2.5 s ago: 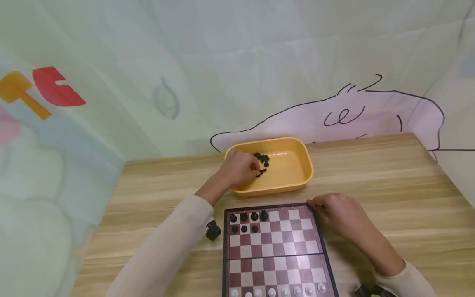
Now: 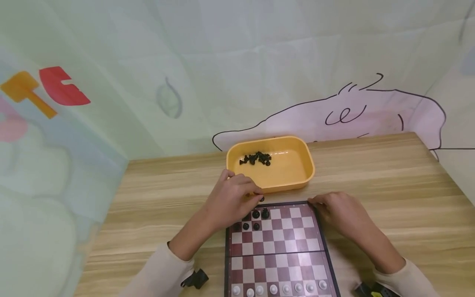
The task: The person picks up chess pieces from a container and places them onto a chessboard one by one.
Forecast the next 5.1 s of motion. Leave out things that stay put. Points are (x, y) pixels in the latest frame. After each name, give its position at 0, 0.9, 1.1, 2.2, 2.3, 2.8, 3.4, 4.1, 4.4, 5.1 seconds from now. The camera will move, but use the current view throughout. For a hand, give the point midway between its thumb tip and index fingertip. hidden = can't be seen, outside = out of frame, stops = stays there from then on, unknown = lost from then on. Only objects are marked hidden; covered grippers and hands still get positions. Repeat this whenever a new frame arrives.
black chess pawn: (261, 198) (268, 218) (268, 221) (268, 224) stops
left hand: (254, 195) (260, 215) (261, 218) (261, 224) (261, 224) (259, 218) (238, 198) (223, 190) (226, 187) (227, 191)

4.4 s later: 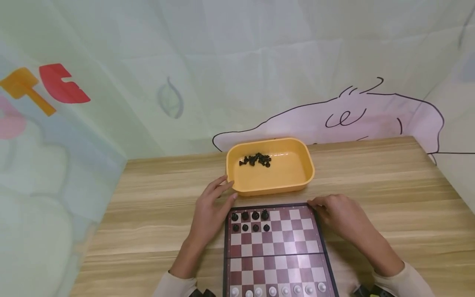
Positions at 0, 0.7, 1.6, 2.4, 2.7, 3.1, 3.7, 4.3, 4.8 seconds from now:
black chess pawn: hidden hidden (267, 165) (266, 164) (267, 164) (267, 164) (270, 169) (273, 183) (276, 205)
right hand: (301, 205) (300, 204) (270, 163) (258, 163) (258, 163) (258, 163) (259, 168) (263, 184) (266, 206)

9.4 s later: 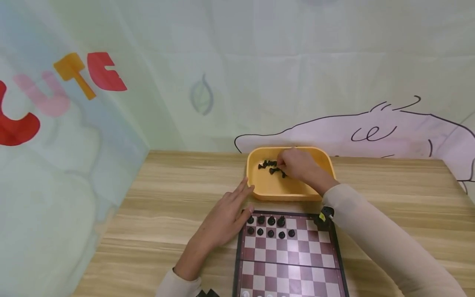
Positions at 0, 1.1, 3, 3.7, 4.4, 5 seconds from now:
tall black chess piece: (275, 171) (277, 171) (289, 180) (293, 195) (293, 215) (293, 221)
black chess bishop: (284, 174) (293, 180) stops
right hand: (273, 166) (274, 166) (281, 176) (287, 193) (286, 212) (284, 217)

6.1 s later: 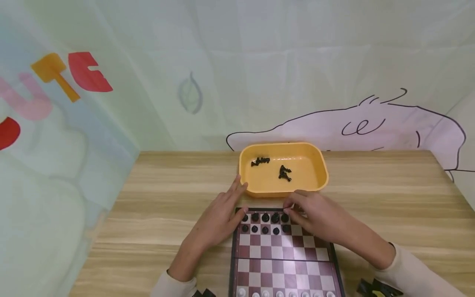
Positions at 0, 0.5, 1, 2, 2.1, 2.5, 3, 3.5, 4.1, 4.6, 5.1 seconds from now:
black chess pawn: (286, 170) (286, 170) (286, 170) (281, 173) (281, 173) (279, 171) (280, 169) (286, 168) (293, 178) (299, 194) (301, 213)
right hand: (276, 209) (276, 187) (274, 172) (271, 176) (272, 176) (273, 174) (269, 173) (276, 168) (285, 180) (292, 195) (295, 212)

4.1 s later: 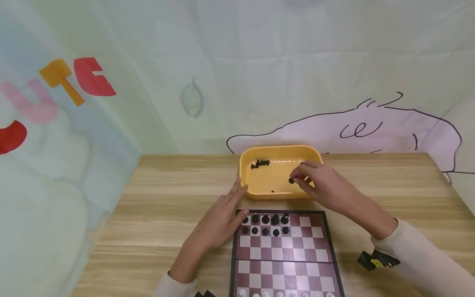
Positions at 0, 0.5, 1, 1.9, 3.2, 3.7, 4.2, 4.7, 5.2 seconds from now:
black chess pawn: (292, 180) (298, 195) (300, 214) (295, 227) stops
black chess bishop: (272, 191) (272, 191) (272, 191) (272, 191) (272, 191) (272, 191) (272, 191) (285, 169) (285, 168)
right hand: (285, 181) (291, 196) (294, 213) (287, 225) (289, 208) (287, 185) (283, 168) (289, 167) (288, 168)

